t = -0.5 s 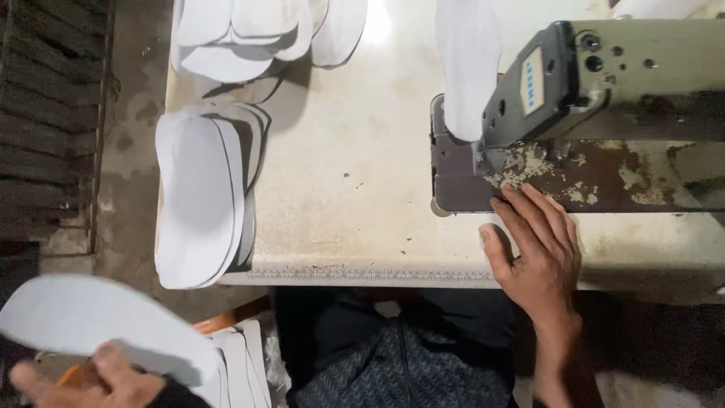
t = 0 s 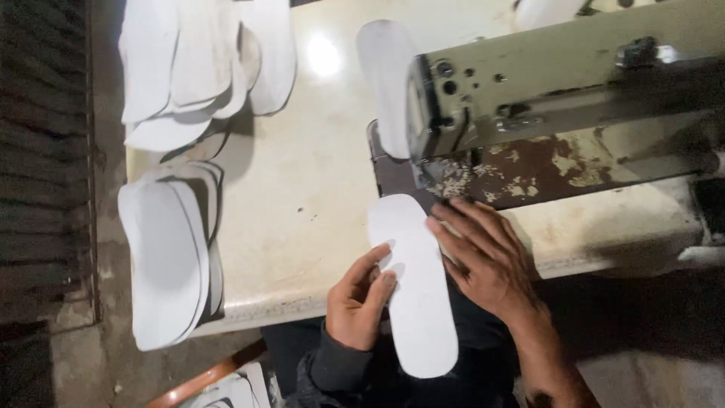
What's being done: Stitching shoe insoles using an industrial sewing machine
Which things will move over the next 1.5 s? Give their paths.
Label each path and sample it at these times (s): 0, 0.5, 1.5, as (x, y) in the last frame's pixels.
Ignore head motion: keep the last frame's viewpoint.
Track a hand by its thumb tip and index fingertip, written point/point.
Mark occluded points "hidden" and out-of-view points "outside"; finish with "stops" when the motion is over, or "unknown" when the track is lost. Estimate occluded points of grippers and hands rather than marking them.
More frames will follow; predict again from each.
white shoe insole: (412, 283) (427, 269) (427, 238)
left hand: (387, 278)/(384, 250) (398, 240)/(404, 216) (389, 174)/(383, 155)
right hand: (441, 245)/(429, 222) (457, 252)/(437, 218) (447, 277)/(444, 214)

